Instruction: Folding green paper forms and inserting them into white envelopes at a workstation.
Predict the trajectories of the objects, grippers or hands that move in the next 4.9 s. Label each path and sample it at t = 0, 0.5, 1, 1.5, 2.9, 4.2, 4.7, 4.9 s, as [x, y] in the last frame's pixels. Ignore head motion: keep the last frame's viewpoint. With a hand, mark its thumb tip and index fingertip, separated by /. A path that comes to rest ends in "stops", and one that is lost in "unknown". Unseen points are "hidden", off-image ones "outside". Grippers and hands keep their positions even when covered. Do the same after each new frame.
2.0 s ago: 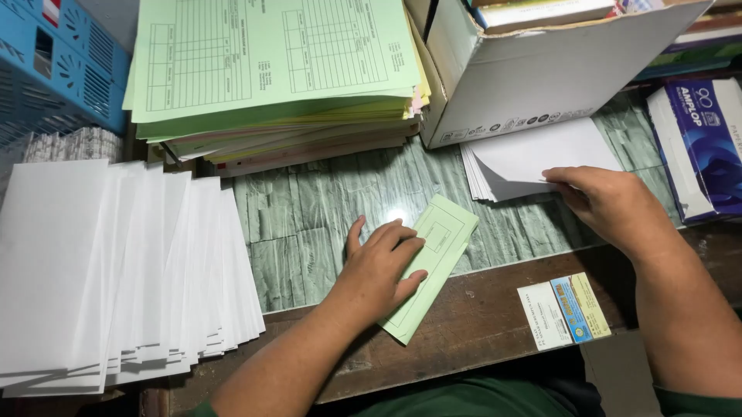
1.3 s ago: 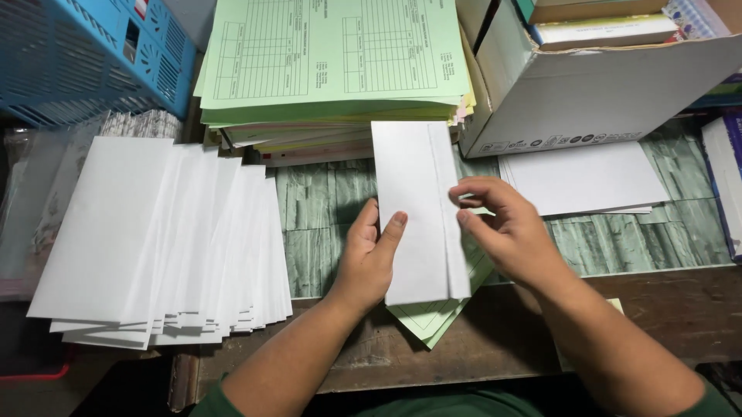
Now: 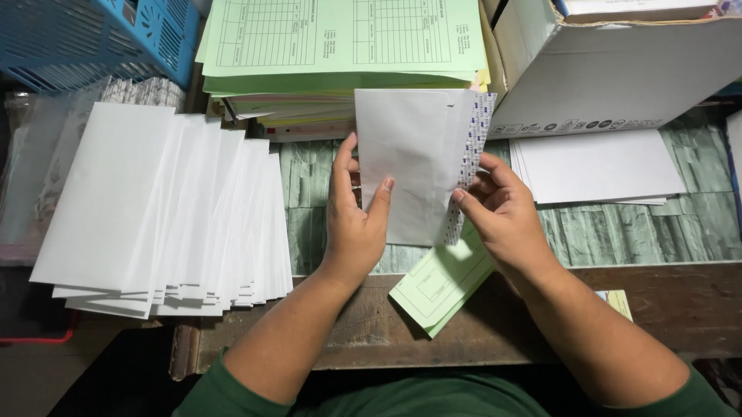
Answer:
white envelope: [412, 166] [431, 165] [425, 167] [437, 163] [427, 199] [410, 181] stops
folded green paper form: [450, 275] [450, 275] [450, 275] [450, 275] [532, 229] [505, 182] [493, 180] [494, 180]
left hand: [382, 182]/[351, 139] [432, 238]/[375, 141] [422, 237]/[365, 147] [418, 229]/[363, 150] [423, 228]/[368, 145] [427, 223]/[352, 148] [435, 226]/[356, 151] [439, 230]/[360, 152]
right hand: [455, 198]/[462, 156] [439, 221]/[448, 189] [444, 224]/[453, 191] [432, 225]/[446, 183] [549, 255]/[573, 259] [495, 205]/[501, 168] [473, 218]/[499, 169] [469, 216]/[495, 171]

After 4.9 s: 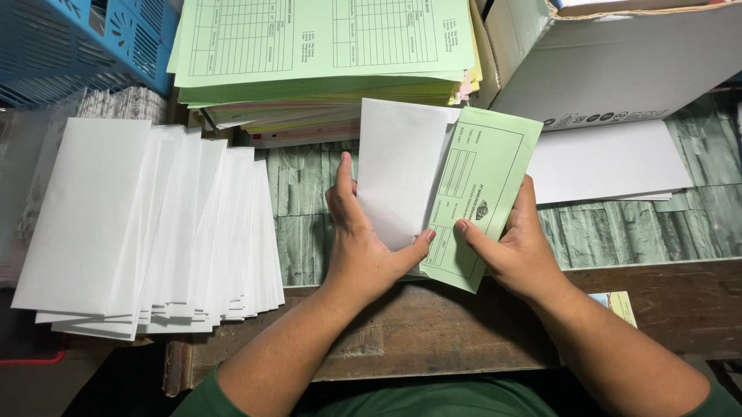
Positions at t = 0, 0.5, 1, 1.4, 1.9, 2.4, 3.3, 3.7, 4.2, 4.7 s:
white envelope: [399, 182] [398, 182] [400, 183] [409, 183] [412, 198] [430, 201] [413, 207] [435, 197] [437, 258] [361, 246]
left hand: [431, 236]/[345, 157] [434, 237]/[348, 161] [437, 241]/[350, 163] [442, 249]/[356, 165] [406, 209]/[403, 187] [406, 213]/[407, 191] [411, 213]/[398, 189] [420, 235]/[415, 201] [418, 257]/[433, 227] [344, 337]/[354, 218]
right hand: [462, 221]/[489, 172] [463, 224]/[488, 177] [465, 225]/[491, 178] [460, 229]/[484, 179] [475, 221]/[460, 182] [456, 225]/[452, 210] [458, 228]/[459, 192] [468, 216]/[473, 180] [460, 254]/[458, 254] [482, 253]/[508, 228]

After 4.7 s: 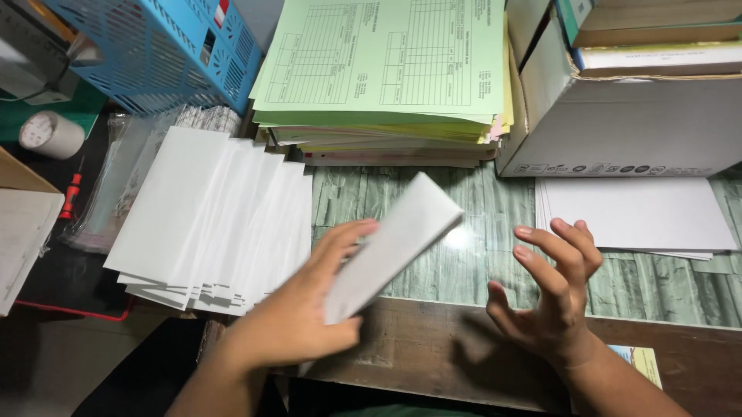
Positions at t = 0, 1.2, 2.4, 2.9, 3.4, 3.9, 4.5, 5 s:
white envelope: [383, 255] [180, 189] [179, 197] [178, 202] stops
green paper form: [383, 52] [383, 52] [383, 52] [383, 52] [383, 52] [384, 58] [383, 63] [405, 201]
left hand: [358, 334]/[380, 232] [197, 217]/[167, 166] [235, 223]/[213, 167] [256, 205]/[230, 155] [265, 204]/[231, 146] [354, 116]/[377, 106] [355, 119]/[357, 114] [411, 274]/[405, 282]
right hand: [494, 280]/[518, 258] [458, 285]/[453, 230] [460, 289]/[450, 245] [460, 287]/[453, 250] [458, 288]/[453, 251] [467, 284]/[458, 246] [470, 281]/[462, 247] [520, 229]/[596, 169]

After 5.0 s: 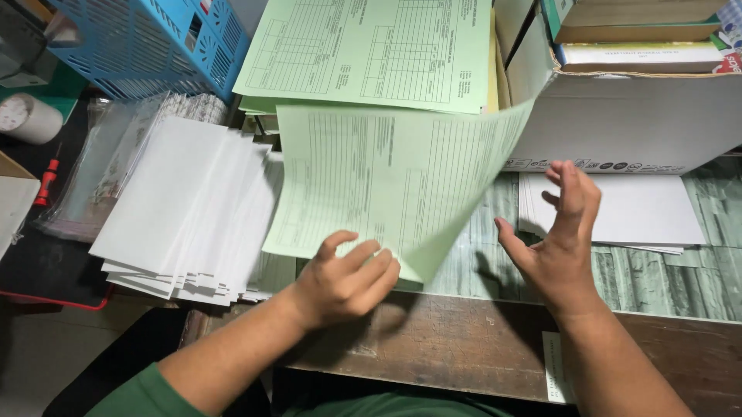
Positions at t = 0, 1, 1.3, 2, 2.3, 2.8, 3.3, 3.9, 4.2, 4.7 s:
green paper form: [388, 185] [417, 244] [417, 242] [408, 242] [407, 242] [404, 242] stops
left hand: [395, 261]/[388, 269] [412, 259]/[410, 227] [419, 268]/[422, 228] [418, 267]/[420, 221] [414, 268]/[418, 220] [413, 270]/[419, 222] [424, 281]/[425, 219] stops
right hand: [502, 219]/[575, 161] [507, 225]/[530, 193] [497, 230]/[499, 194] [439, 255]/[441, 226] [433, 263]/[432, 230] [432, 265]/[430, 228] [430, 266]/[430, 227] [429, 266]/[429, 224] [427, 325]/[440, 253] [440, 319]/[461, 255]

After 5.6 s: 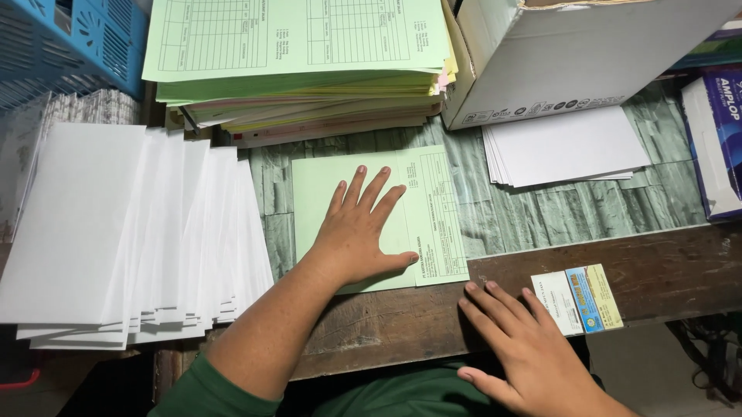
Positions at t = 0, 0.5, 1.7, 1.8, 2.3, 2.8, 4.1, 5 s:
green paper form: [380, 220] [380, 219] [415, 230] [415, 227] [398, 226] [392, 222] [388, 224] [388, 228]
left hand: [415, 260]/[400, 190] [416, 257]/[400, 174] [427, 280]/[433, 235] [428, 271]/[430, 229] [416, 273]/[399, 221] [365, 245]/[375, 189] [406, 249]/[389, 180] [406, 260]/[386, 179]
right hand: [457, 377]/[459, 301] [433, 223]/[448, 181] [502, 238]/[474, 230] [501, 231]/[473, 222] [438, 216]/[432, 209] [425, 247]/[418, 204] [430, 256]/[425, 195] [424, 246]/[419, 181]

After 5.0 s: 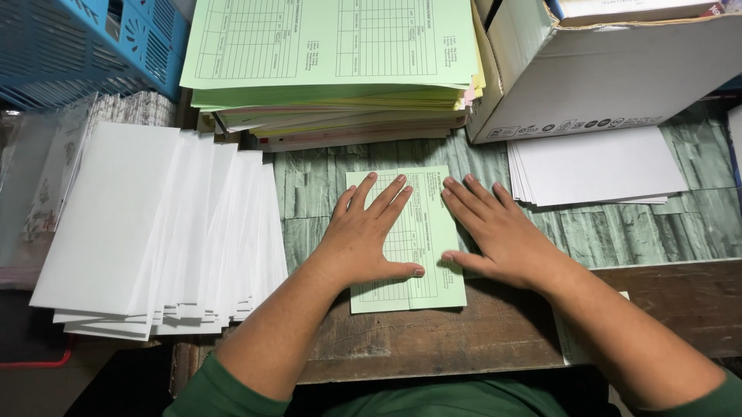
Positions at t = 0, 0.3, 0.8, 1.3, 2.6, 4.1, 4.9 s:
green paper form: [406, 240] [405, 239] [407, 237] [422, 216] [403, 236] [428, 239] [430, 240]
left hand: [422, 274]/[407, 191] [424, 273]/[410, 187] [423, 273]/[406, 186] [425, 241]/[387, 153] [374, 204]/[358, 204] [428, 274]/[425, 201] [434, 277]/[428, 199]
right hand: [441, 260]/[440, 194] [486, 405]/[457, 311] [429, 262]/[440, 194] [453, 226]/[453, 177] [448, 242]/[440, 220] [454, 271]/[448, 205] [457, 286]/[447, 207]

